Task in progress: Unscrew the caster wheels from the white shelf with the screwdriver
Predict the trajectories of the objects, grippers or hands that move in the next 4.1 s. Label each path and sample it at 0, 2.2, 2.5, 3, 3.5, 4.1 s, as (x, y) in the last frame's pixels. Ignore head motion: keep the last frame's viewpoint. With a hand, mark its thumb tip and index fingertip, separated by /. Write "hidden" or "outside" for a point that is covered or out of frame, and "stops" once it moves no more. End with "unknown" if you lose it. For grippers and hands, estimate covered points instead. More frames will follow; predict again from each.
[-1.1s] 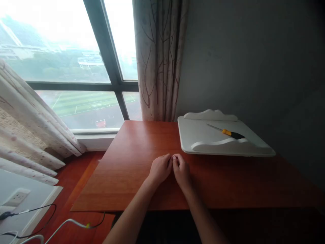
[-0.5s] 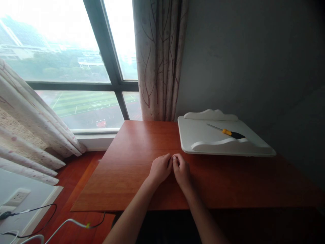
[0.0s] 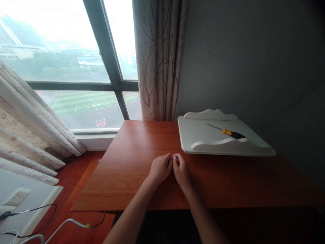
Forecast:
white shelf with caster wheels: (222, 135) (219, 133) (220, 135) (217, 138) (201, 144) (172, 153)
left hand: (172, 158)/(170, 164) (183, 138)/(182, 135) (182, 138)/(181, 134) (176, 142)/(177, 136) (157, 147)/(158, 140) (121, 160)/(123, 152)

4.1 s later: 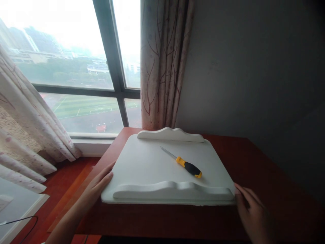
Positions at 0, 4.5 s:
white shelf with caster wheels: (169, 168) (161, 159)
left hand: (114, 172)/(118, 162) (111, 160)/(114, 151)
right hand: (237, 194)/(234, 186) (217, 161)/(213, 154)

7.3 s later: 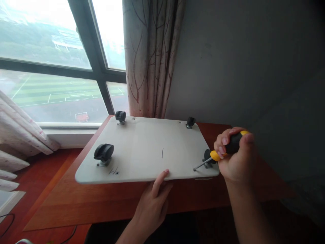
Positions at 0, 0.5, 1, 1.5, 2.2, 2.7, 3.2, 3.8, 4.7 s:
yellow and black screwdriver: (219, 154) (211, 151) (211, 144) (216, 146) (210, 145) (212, 149) (211, 147) (215, 150) (218, 149)
left hand: (161, 196)/(172, 185) (164, 191)/(174, 177) (165, 190)/(174, 178) (165, 191)/(174, 180) (166, 191)/(175, 182) stops
right hand: (250, 133)/(233, 137) (234, 137)/(216, 132) (231, 123)/(222, 121) (252, 125)/(233, 128) (243, 123)/(219, 122) (248, 132)/(222, 129) (242, 133)/(219, 130) (252, 132)/(225, 128) (224, 135)/(221, 131)

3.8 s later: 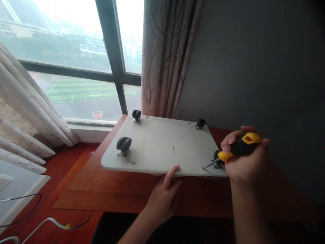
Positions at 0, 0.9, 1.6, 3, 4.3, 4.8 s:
yellow and black screwdriver: (227, 155) (231, 154) (236, 161) (234, 155) stops
left hand: (173, 192)/(183, 184) (173, 192)/(182, 184) (173, 191)/(183, 184) (204, 180)/(205, 167) stops
right hand: (270, 139)/(240, 133) (239, 140)/(235, 136) (250, 161)/(241, 143) (248, 148)/(239, 129) (250, 148)/(243, 137) (247, 149)/(245, 138)

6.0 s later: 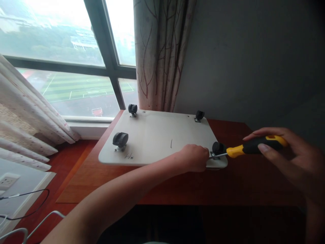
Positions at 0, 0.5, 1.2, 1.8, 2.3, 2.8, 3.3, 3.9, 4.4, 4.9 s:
yellow and black screwdriver: (238, 150) (245, 152) (252, 154) (235, 154) (233, 148) (232, 148) (233, 148) (213, 102) (204, 100) (202, 97)
small metal screw: hidden hidden hidden (169, 181) hidden hidden hidden (167, 172) stops
left hand: (204, 165)/(206, 161) (206, 160)/(203, 160) (189, 180)/(188, 177) (167, 175)/(166, 180) (170, 170)/(170, 173) (169, 170)/(169, 172) (165, 168)/(168, 168) (158, 169)/(161, 167) (157, 169)/(161, 162) (156, 170)/(159, 163)
right hand: (258, 144)/(252, 137) (267, 146)/(264, 138) (275, 149)/(273, 141) (253, 147)/(254, 139) (251, 143)/(251, 137) (250, 144)/(251, 137) (251, 145)/(252, 138) (222, 93)/(224, 91) (211, 91)/(212, 90) (205, 86)/(207, 87)

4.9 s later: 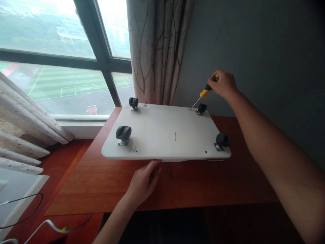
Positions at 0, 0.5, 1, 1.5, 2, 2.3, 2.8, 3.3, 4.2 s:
left hand: (158, 172)/(161, 164) (155, 170)/(155, 152) stops
right hand: (208, 80)/(211, 80) (203, 76)/(208, 79) (201, 78)/(207, 83) (200, 79)/(206, 76) (202, 85)/(198, 74) (196, 77)/(203, 81) (198, 78)/(202, 77) (201, 76)/(206, 78) (211, 76)/(214, 76)

